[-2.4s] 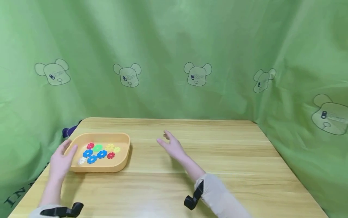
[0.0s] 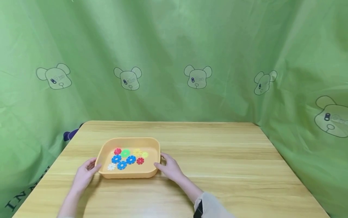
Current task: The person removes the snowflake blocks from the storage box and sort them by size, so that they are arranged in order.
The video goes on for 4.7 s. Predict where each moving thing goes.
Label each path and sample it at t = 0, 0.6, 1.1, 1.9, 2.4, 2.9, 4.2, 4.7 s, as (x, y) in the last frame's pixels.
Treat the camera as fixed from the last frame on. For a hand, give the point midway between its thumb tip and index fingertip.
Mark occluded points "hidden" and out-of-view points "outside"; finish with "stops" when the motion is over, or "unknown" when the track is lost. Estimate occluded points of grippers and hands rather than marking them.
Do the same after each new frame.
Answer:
orange plastic storage box: (128, 158) (140, 158) (144, 158) stops
large blue snowflake block: (131, 160) (131, 160) (131, 160) (131, 160) (131, 160) (142, 158) (159, 143) (184, 143)
left hand: (109, 160) (122, 159) (125, 157) (126, 157) stops
right hand: (166, 156) (178, 157) (183, 155) (159, 141) (154, 151) (153, 158) (171, 141) (195, 141)

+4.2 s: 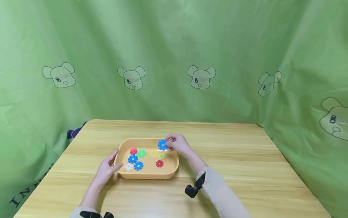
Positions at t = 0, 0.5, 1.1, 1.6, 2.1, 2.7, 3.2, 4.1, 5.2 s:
large blue snowflake block: (163, 145) (188, 144) (190, 157) stops
large yellow snowflake block: (153, 154) (153, 154) (153, 154) (153, 154) (153, 154) (153, 154) (153, 154) (153, 153) (156, 146)
right hand: (174, 142) (198, 142) (200, 154) (201, 153) (195, 142) (169, 140) (163, 146) (163, 155) (167, 144)

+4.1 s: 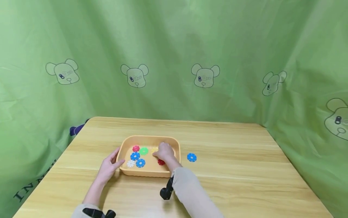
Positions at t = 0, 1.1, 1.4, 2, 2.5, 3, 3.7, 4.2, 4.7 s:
large yellow snowflake block: (156, 151) (159, 144) (170, 143) (198, 151) (204, 158) stops
right hand: (165, 153) (170, 143) (182, 142) (208, 148) (214, 155) (213, 155) (196, 140) (173, 136) (156, 142)

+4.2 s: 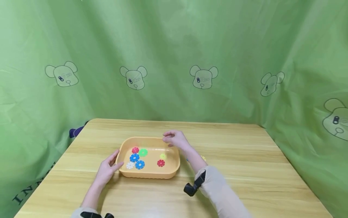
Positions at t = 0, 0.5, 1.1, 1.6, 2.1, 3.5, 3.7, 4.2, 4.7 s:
green snowflake block: (143, 153) (143, 153) (143, 153) (143, 155) (143, 156) (154, 154) (158, 152) (178, 153) (200, 159)
right hand: (172, 137) (155, 143) (150, 149) (153, 153) (152, 154) (164, 150) (169, 149) (188, 149) (210, 155)

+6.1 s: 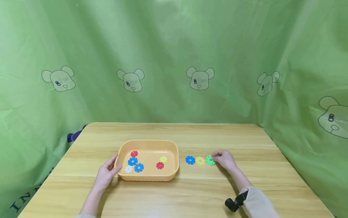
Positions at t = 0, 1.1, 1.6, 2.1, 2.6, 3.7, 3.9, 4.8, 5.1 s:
right hand: (220, 156) (202, 141) (177, 141) (157, 145) (147, 153) (142, 161) (142, 160) (143, 160) (146, 157)

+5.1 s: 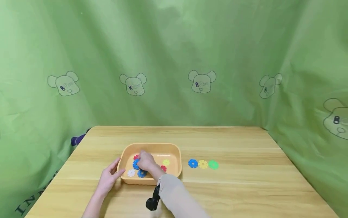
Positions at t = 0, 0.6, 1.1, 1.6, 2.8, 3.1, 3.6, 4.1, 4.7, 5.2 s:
large blue snowflake block: (137, 164) (149, 156) (169, 152) (202, 156) (224, 164) stops
right hand: (149, 160) (159, 153) (180, 149) (212, 152) (234, 161) (234, 160) (226, 153) (197, 148) (165, 155) (151, 161)

